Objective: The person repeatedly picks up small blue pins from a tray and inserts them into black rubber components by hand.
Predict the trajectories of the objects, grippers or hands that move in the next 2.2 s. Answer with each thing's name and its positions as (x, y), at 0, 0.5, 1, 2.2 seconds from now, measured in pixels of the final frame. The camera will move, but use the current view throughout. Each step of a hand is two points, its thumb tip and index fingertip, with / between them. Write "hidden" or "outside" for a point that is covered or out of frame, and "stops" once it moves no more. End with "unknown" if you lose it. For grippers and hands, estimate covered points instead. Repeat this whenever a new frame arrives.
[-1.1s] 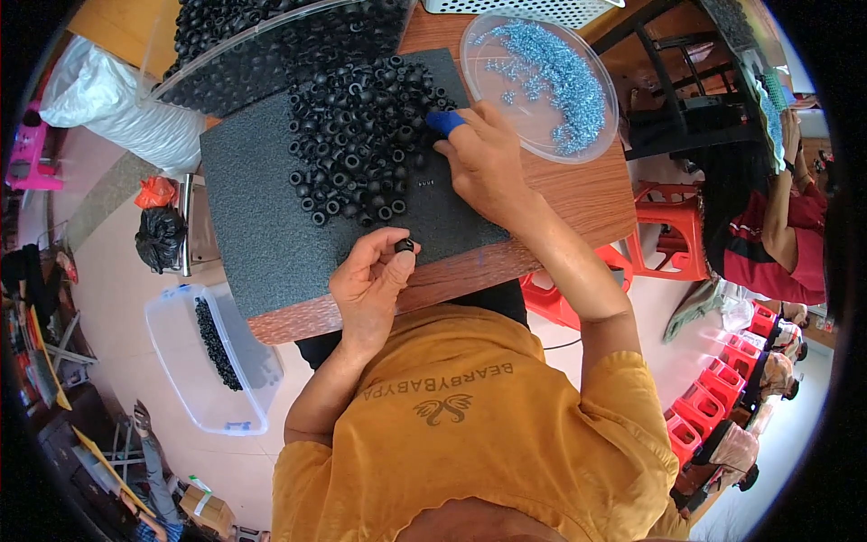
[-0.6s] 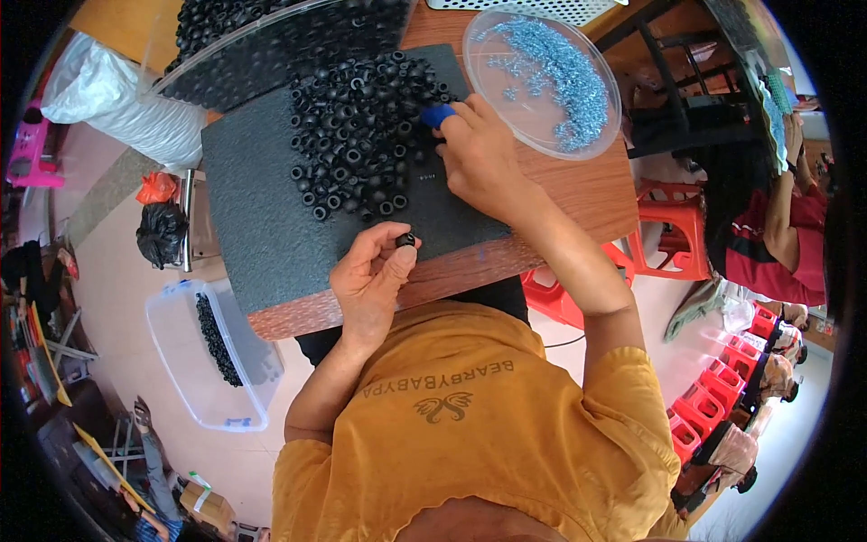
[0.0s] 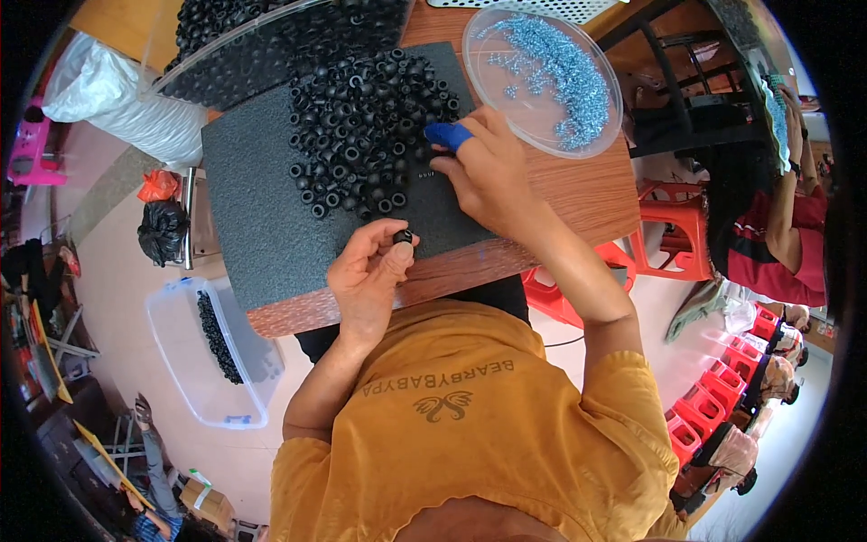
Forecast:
black rubber component: (402, 237) (404, 220) (400, 228) (435, 242)
left hand: (409, 244)/(400, 223) (396, 220)/(402, 204) (406, 232)/(400, 213) (433, 250)/(434, 227)
right hand: (444, 161)/(441, 142) (424, 230)/(427, 208) (430, 245)/(425, 231) (451, 240)/(453, 224)

